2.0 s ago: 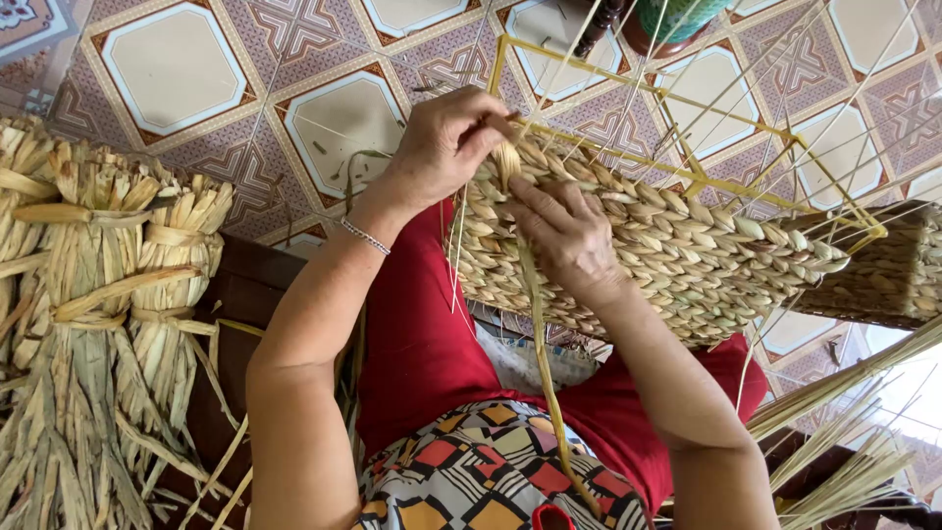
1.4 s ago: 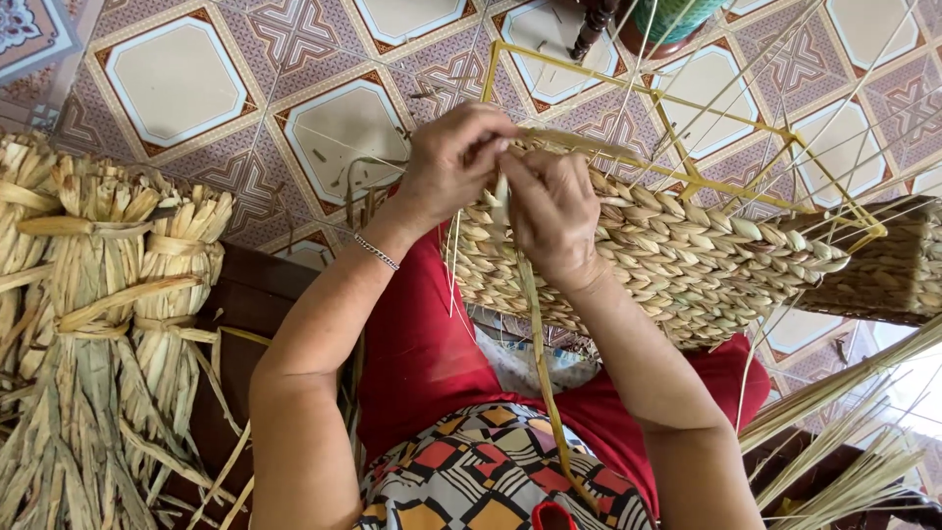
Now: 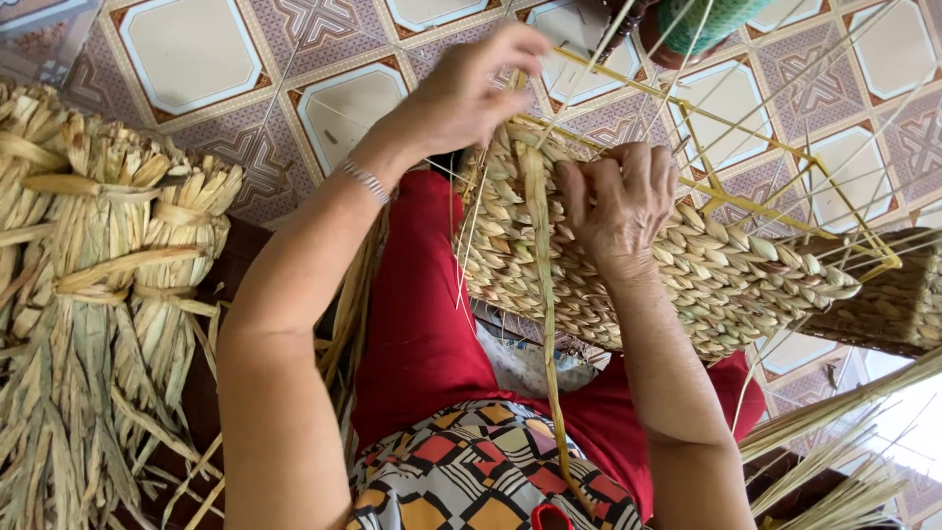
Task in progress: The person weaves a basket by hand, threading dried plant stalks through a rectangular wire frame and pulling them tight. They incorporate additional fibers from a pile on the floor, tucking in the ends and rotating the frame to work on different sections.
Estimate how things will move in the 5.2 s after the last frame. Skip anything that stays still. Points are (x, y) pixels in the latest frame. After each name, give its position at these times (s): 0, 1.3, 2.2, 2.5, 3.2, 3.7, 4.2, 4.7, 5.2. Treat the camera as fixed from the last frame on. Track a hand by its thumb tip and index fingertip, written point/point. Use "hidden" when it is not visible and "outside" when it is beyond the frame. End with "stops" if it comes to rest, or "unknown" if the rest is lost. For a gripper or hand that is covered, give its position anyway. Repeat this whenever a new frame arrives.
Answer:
woven basket on yellow wire frame: (655, 243) (620, 266) (643, 255) (655, 257) (654, 254) (670, 252) (662, 246) (663, 246) (671, 252)
dried plant stalk: (548, 302) (548, 302) (548, 302) (548, 302) (548, 266) (550, 259) (546, 258) (586, 294) (810, 212)
dried plant stalk: hidden (270, 316) (304, 214) (437, 231) (782, 313) (687, 231) (724, 239) (706, 262) (638, 247)
left hand: (530, 97)/(542, 49) (284, 258)/(280, 256) (317, 225)/(311, 231) (426, 251)/(432, 236) (546, 128)/(545, 109) (538, 147)/(528, 154) (548, 135)/(541, 142) (567, 124)/(564, 124) (584, 201)/(567, 175)
right hand: (563, 162)/(590, 178) (559, 160)/(580, 177) (556, 164)/(580, 180) (566, 177)/(577, 184) (892, 199)/(873, 207) (599, 161)/(607, 169) (560, 158)/(577, 168) (570, 215)/(588, 212) (665, 143)/(672, 142)

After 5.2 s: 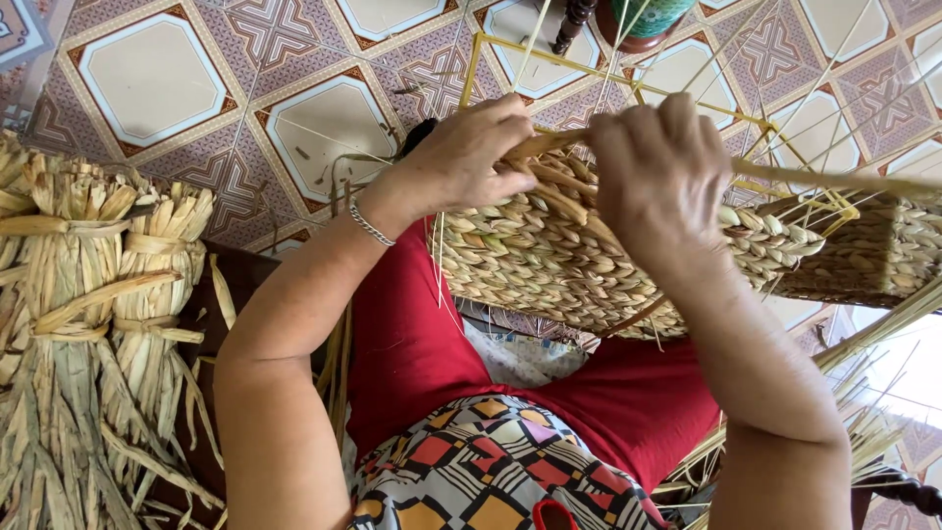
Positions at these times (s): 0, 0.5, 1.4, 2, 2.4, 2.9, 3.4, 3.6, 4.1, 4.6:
dried plant stalk: (743, 168) (713, 179) (567, 184) (580, 201) (580, 249) (530, 261) (546, 253) (547, 254) (556, 254) (562, 214)
dried plant stalk: (592, 224) (604, 230) (609, 310) (669, 336) (684, 290) (671, 269) (626, 301) (628, 308) (702, 235) (697, 232)
left hand: (534, 185)/(514, 162) (517, 150)/(513, 152) (550, 125)/(545, 128) (565, 184)/(542, 151) (543, 160)/(564, 131) (528, 158)/(561, 122) (538, 143)/(530, 156) (540, 125)/(535, 128) (554, 137)/(566, 117) (551, 146)/(576, 145)
right hand: (590, 117)/(597, 116) (574, 150)/(597, 146) (578, 198)/(587, 185) (598, 156)/(618, 152) (589, 166)/(621, 179) (606, 146)/(601, 174) (570, 150)/(607, 169) (573, 190)/(600, 198) (743, 268)/(746, 268) (580, 240)/(585, 237)

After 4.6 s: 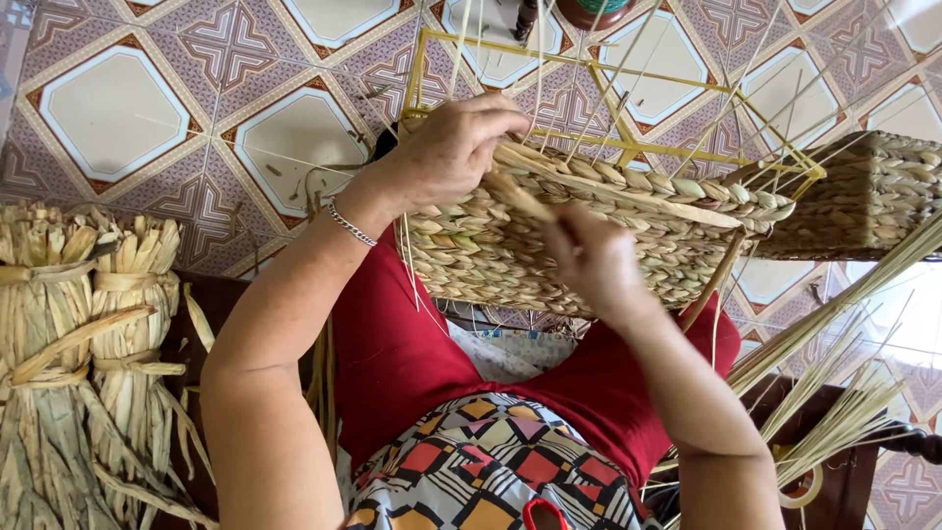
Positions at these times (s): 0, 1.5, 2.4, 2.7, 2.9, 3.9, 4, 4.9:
dried plant stalk: (527, 202) (544, 166) (590, 184) (585, 257) (593, 242) (588, 178) (592, 182) (602, 227)
dried plant stalk: (655, 205) (683, 232) (607, 156) (719, 192) (718, 200) (638, 286) (603, 210) (692, 253)
left hand: (499, 135)/(523, 132) (517, 122)/(516, 112) (520, 163)/(548, 145) (541, 182)/(532, 166) (547, 150)/(552, 132) (552, 120)/(561, 104) (549, 126)/(570, 106) (574, 158)/(565, 161)
right hand: (541, 226)/(546, 223) (552, 181)/(574, 184) (638, 138)/(636, 142) (649, 167)/(650, 164) (649, 175)/(644, 176) (575, 227)/(601, 194) (601, 226)/(608, 203) (629, 177)/(635, 161)

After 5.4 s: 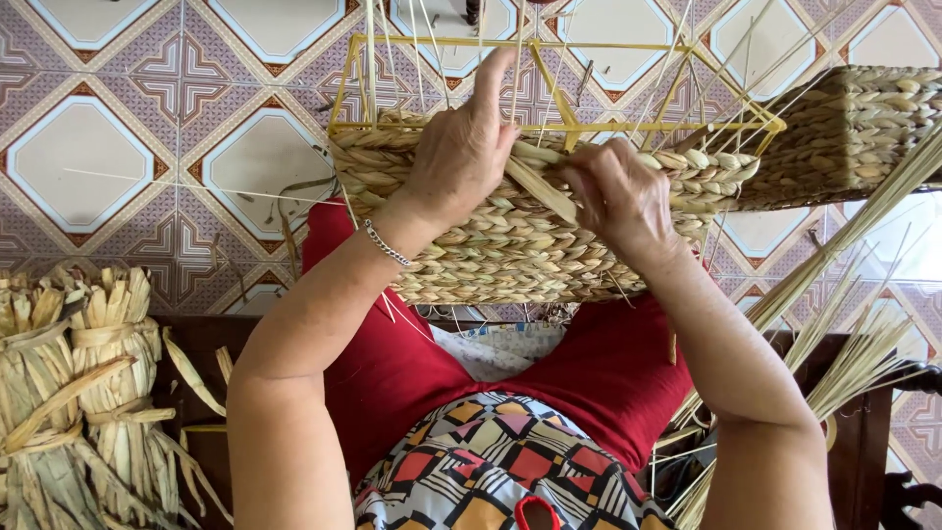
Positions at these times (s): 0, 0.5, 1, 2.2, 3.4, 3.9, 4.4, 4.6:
dried plant stalk: (589, 221) (609, 186) (648, 201) (616, 158) (690, 187) (676, 191) (668, 202) (677, 213)
left hand: (514, 118)/(504, 59) (523, 136)/(547, 114) (561, 149)/(542, 143) (523, 136)/(523, 145) (508, 140)/(538, 130) (478, 104)/(481, 85) (492, 103)/(519, 93) (533, 138)/(541, 110)
right hand: (561, 168)/(576, 161) (611, 194)/(625, 181) (630, 145)/(645, 140) (647, 166)/(628, 157) (531, 165)/(544, 145) (534, 165)/(545, 146) (536, 168)/(533, 143) (551, 145)/(545, 142)

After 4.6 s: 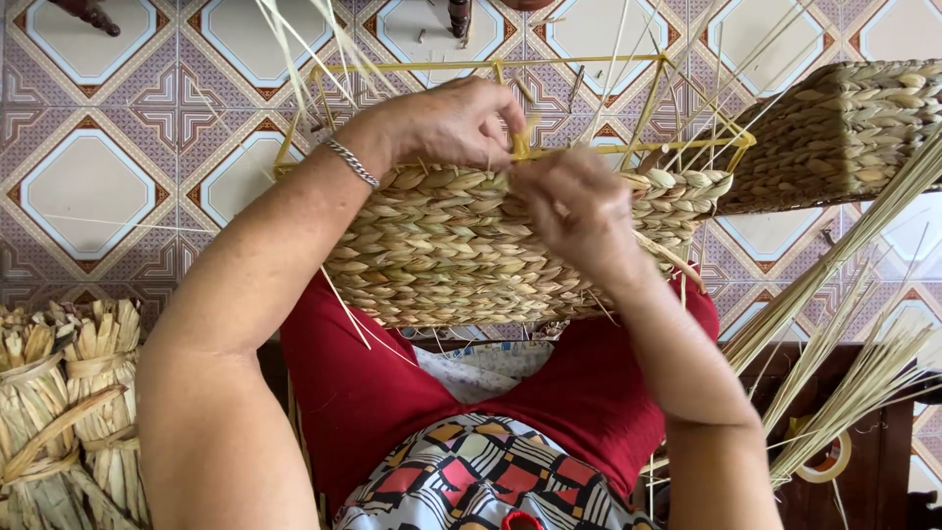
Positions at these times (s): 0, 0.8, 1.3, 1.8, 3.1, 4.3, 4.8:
dried plant stalk: (648, 244) (612, 222) (538, 189) hidden (576, 202) (572, 195) (612, 233)
dried plant stalk: hidden hidden hidden hidden hidden (275, 411) (555, 232)
left hand: (508, 168)/(517, 140) (494, 115)/(519, 108) (495, 184)/(498, 176) (496, 168)/(503, 158) (497, 188)/(507, 174) (263, 342)/(267, 334) (538, 239)/(523, 223)
right hand: (521, 178)/(514, 176) (549, 179)/(554, 156) (545, 144)/(556, 145) (524, 146)/(525, 145) (597, 186)/(608, 194) (617, 186)/(631, 194) (573, 252)/(568, 233)

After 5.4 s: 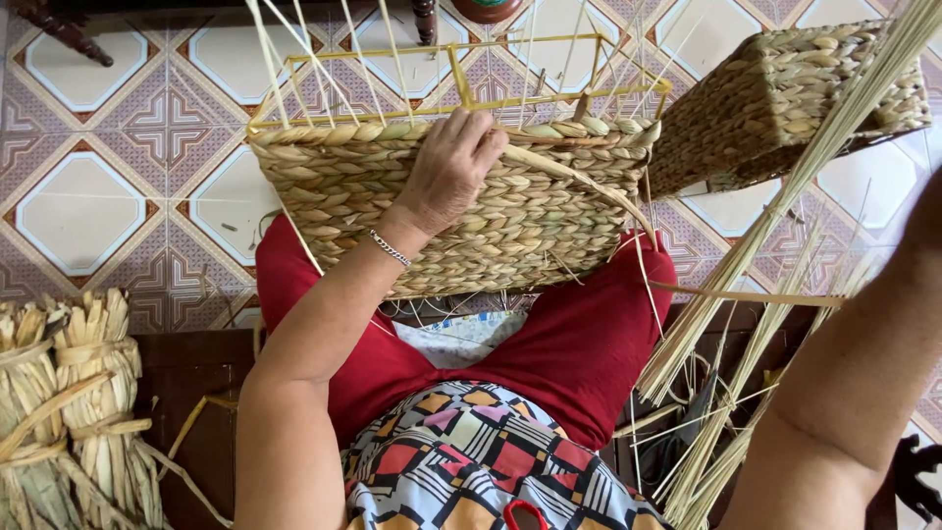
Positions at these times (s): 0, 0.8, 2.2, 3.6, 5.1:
dried plant stalk: (581, 180) (653, 150) (717, 124) (711, 157) (648, 293)
dried plant stalk: (510, 216) (512, 258) (583, 174) (560, 118) (598, 231)
left hand: (492, 146)/(502, 131) (480, 153)/(475, 141) (499, 123)/(492, 124) (512, 132)/(528, 101) (515, 87)/(513, 84)

